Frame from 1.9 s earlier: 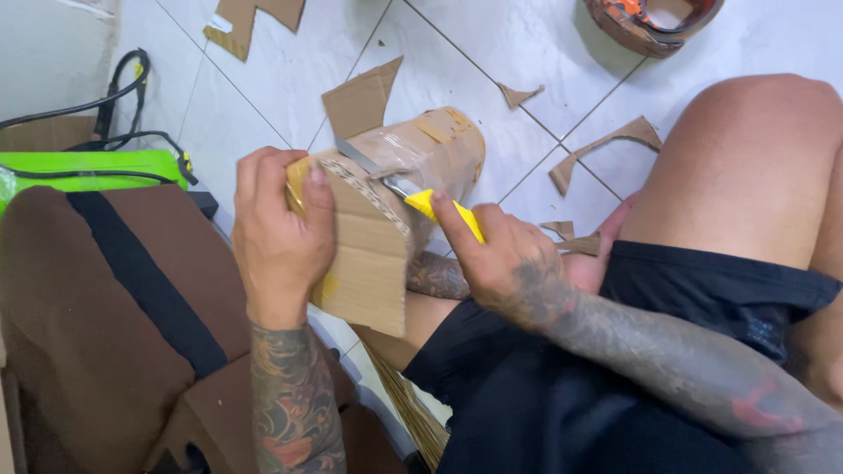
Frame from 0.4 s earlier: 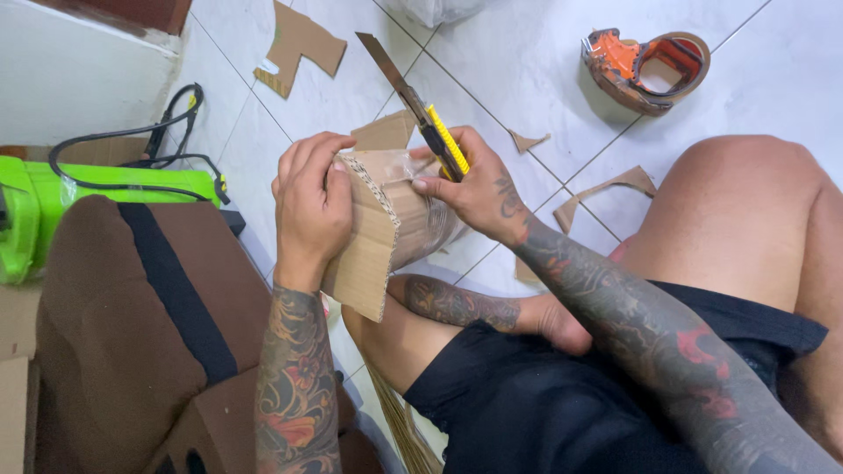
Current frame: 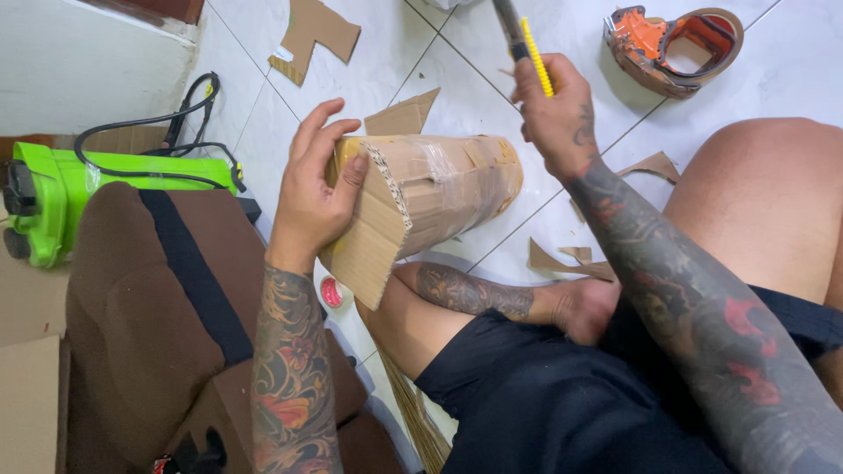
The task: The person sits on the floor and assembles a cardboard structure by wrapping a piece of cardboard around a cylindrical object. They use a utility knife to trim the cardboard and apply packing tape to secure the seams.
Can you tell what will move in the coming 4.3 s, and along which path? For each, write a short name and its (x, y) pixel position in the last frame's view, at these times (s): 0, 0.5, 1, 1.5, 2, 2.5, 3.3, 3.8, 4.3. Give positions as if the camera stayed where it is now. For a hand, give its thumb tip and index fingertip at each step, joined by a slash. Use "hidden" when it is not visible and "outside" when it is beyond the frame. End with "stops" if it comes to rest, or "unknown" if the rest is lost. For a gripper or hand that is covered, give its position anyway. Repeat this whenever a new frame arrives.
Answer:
taped cardboard cylinder: (415, 195) (425, 171) (421, 167) (422, 173) (419, 170) (423, 170) (429, 170) (433, 165) (439, 162)
yellow utility knife: (523, 46) (484, 196) (434, 179) (443, 166) (451, 164) (449, 173) (452, 174) (437, 169) (447, 189)
thin cardboard sliver: (507, 74) (605, 74) stops
left hand: (365, 151)/(356, 123) (350, 114)/(342, 93) (329, 113)/(328, 90) (342, 124)/(340, 95) (346, 122)/(340, 92) (348, 124)/(334, 91) (361, 137)/(359, 93) (363, 132)/(364, 88) (355, 122)/(357, 83)
right hand: (517, 71)/(518, 78) (499, 206)/(488, 181) (453, 183)/(431, 154) (458, 167)/(433, 139) (468, 177)/(443, 150) (463, 178)/(440, 151) (465, 178)/(441, 153) (462, 188)/(445, 161) (466, 192)/(447, 164)

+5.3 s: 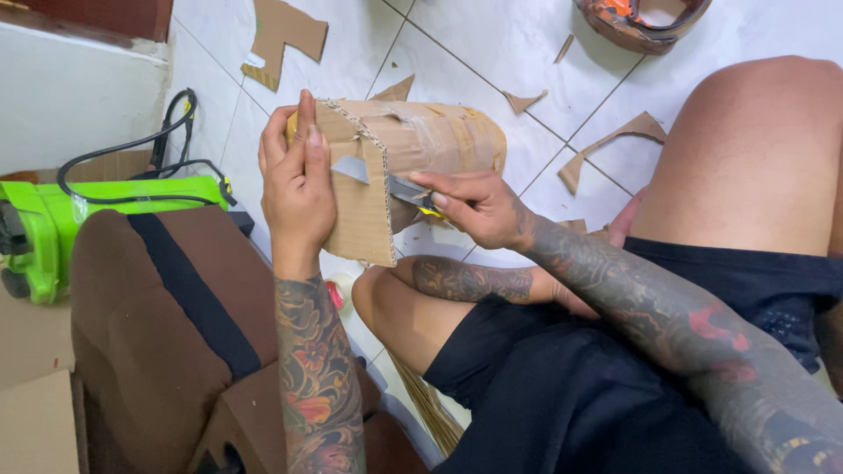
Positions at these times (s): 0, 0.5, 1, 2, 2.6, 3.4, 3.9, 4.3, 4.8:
taped cardboard cylinder: (398, 161) (401, 152) (388, 170) (381, 155) (381, 153) (362, 147) (368, 144) (382, 135) (381, 138)
yellow utility knife: (415, 195) (416, 209) (391, 217) (398, 201) (361, 169) (318, 124) (310, 111) (341, 116) (347, 122)
curved cardboard offcut with green print: hidden hidden hidden (300, 158) (272, 116) (237, 96) (231, 81) (265, 71) (277, 73)
left hand: (315, 134)/(308, 93) (314, 134)/(306, 96) (313, 138)/(304, 99) (277, 144)/(277, 133) (257, 114)/(259, 82) (215, 99)/(230, 80) (227, 101)/(237, 78) (252, 94)/(256, 78) (261, 94)/(266, 83)
right hand: (439, 199)/(417, 175) (434, 215)/(413, 192) (430, 220)/(410, 196) (420, 212)/(397, 187) (376, 184)/(359, 145) (330, 129)/(314, 111) (321, 117)/(298, 95) (366, 129)/(343, 102) (379, 138)/(357, 109)

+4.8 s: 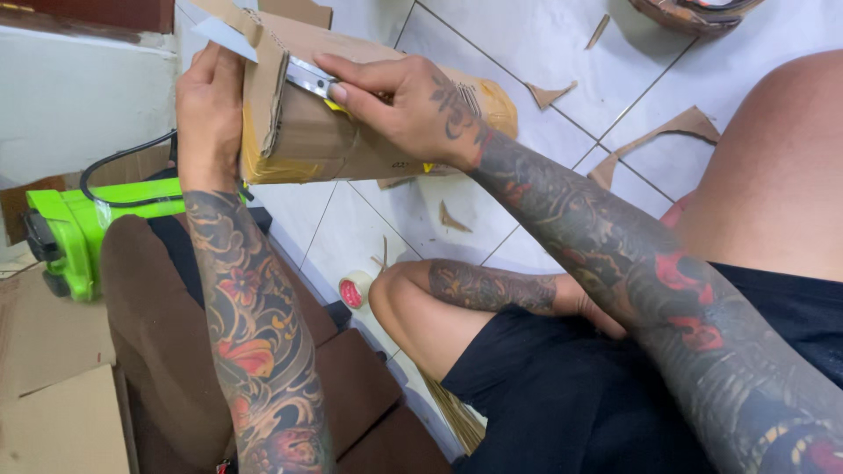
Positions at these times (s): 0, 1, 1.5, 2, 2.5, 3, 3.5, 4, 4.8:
taped cardboard cylinder: (369, 112) (369, 98) (363, 92) (373, 86) (363, 82) (362, 82) (357, 83) (362, 79) (398, 151)
yellow utility knife: (316, 82) (354, 136) (339, 120) (347, 114) (358, 135) (368, 116) (391, 145) (409, 158) (826, 10)
curved cardboard offcut with green print: (244, 24) (333, 45) (381, 27) outside outside outside outside (618, 93) (618, 93)
left hand: (236, 52)/(247, 43) (253, 33)/(256, 26) (263, 38)/(268, 46) (267, 38)/(272, 45) (256, 29)/(262, 51) (260, 28)/(269, 49) (250, 36)/(259, 37) (251, 29)/(251, 25) (353, 148)/(332, 79)
right hand: (350, 103)/(330, 69) (380, 147)/(359, 111) (368, 142)/(349, 109) (382, 141)/(366, 103) (378, 149)/(364, 111) (394, 145)/(382, 105) (399, 147)/(387, 109) (413, 158)/(397, 116) outside

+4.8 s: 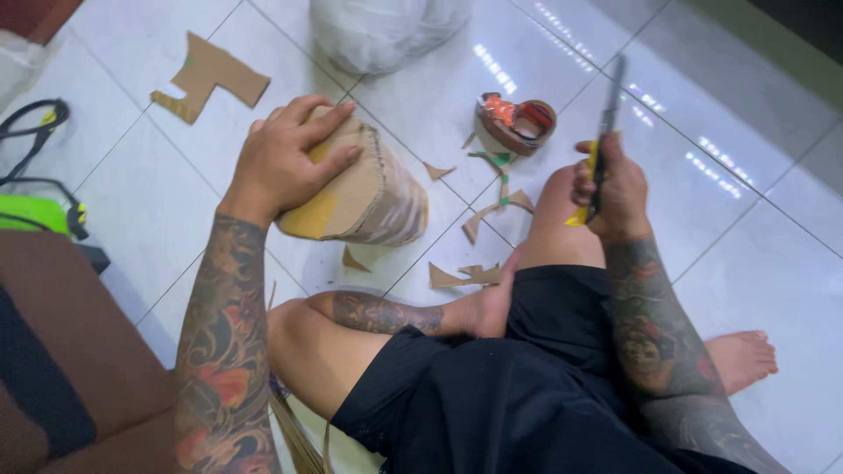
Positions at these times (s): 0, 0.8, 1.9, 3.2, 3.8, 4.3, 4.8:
taped cardboard cylinder: (356, 184) (317, 255) stops
yellow utility knife: (601, 155) (477, 206) (478, 328) (483, 341) (485, 347) (482, 346) (474, 351)
left hand: (357, 159)/(350, 107) (488, 269)/(470, 221) (471, 357)/(479, 382) (473, 376)/(477, 380) (480, 374)/(477, 389) (475, 377)/(481, 372) (478, 399)/(489, 374)
right hand: (619, 137)/(585, 147) (506, 235)/(471, 212) (489, 296)/(495, 306) (499, 303)/(503, 309) (491, 321)/(492, 324) (509, 298)/(499, 307) (498, 311)/(483, 312)

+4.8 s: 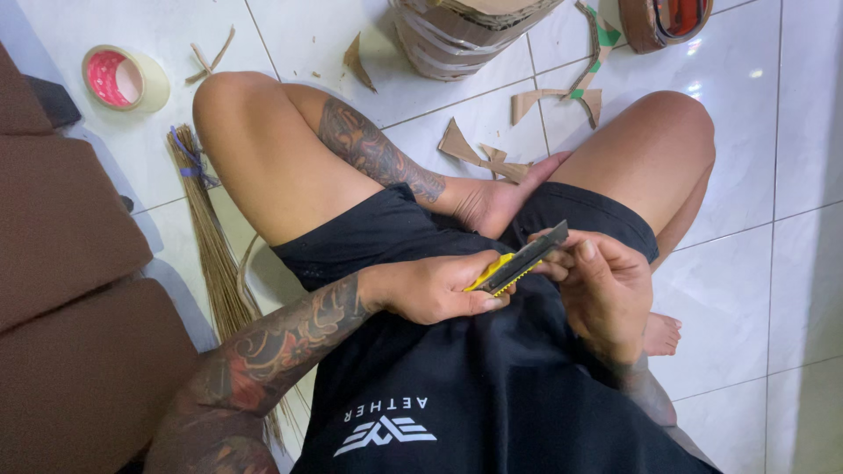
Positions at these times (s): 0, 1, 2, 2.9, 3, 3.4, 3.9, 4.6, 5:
yellow utility knife: (516, 265) (551, 255) (551, 269) (555, 280) (552, 281) (539, 284) (539, 191) (566, 186) (628, 178)
left hand: (493, 311)/(512, 292) (516, 300)/(549, 272) (496, 276)/(547, 257) (489, 274)/(550, 262) (487, 277)/(548, 265) (476, 284)/(521, 267) (518, 233)/(543, 186) (544, 208)/(573, 182) (581, 240)/(604, 213)
right hand: (579, 247)/(557, 235) (565, 230)/(543, 219) (581, 304)/(587, 271) (562, 307)/(597, 306) (557, 309)/(585, 308) (549, 300)/(586, 295) (582, 275)/(614, 171) (531, 257)/(543, 188) (571, 248)/(593, 178)

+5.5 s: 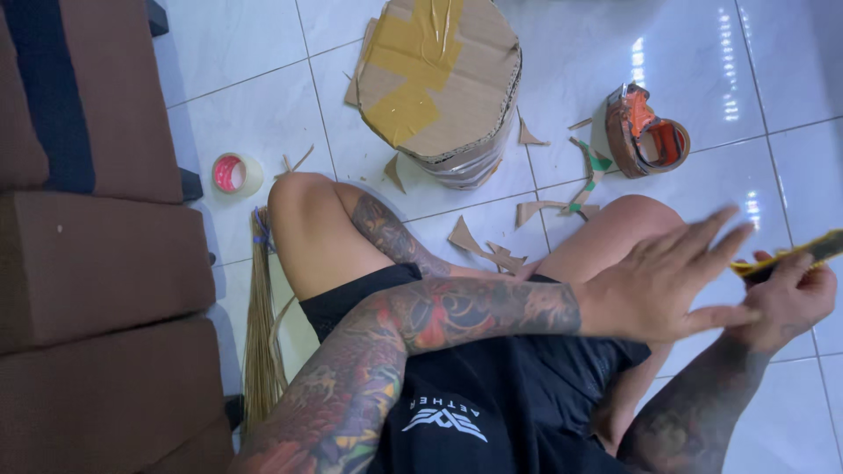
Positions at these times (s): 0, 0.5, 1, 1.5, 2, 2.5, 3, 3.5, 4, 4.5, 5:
taped cardboard cylinder: (441, 87) (441, 87) (449, 35) (443, 66) stops
yellow utility knife: (790, 259) (783, 244) (759, 245) stops
orange packing tape dispenser: (647, 132) (647, 132) (651, 94) (597, 197) (536, 284) (481, 258) (472, 236) (480, 223) (483, 213) (483, 211) (503, 196)
left hand: (739, 320)/(753, 234) (519, 128)/(384, 18) (455, 117)/(434, 15) (527, 248)/(521, 139) (476, 231)/(491, 229) outside outside (465, 16)/outside (457, 19)/outside (460, 24)/outside (473, 133)/(461, 37)
right hand: (770, 253)/(755, 255) (769, 273)/(817, 284) (590, 122)/(627, 121) (601, 263)/(611, 216) (553, 333)/(571, 294) (527, 246)/(527, 250) (548, 249)/(537, 241) (549, 247)/(543, 241) (551, 242)/(547, 246) (553, 237)/(542, 242) (575, 237)/(558, 244)

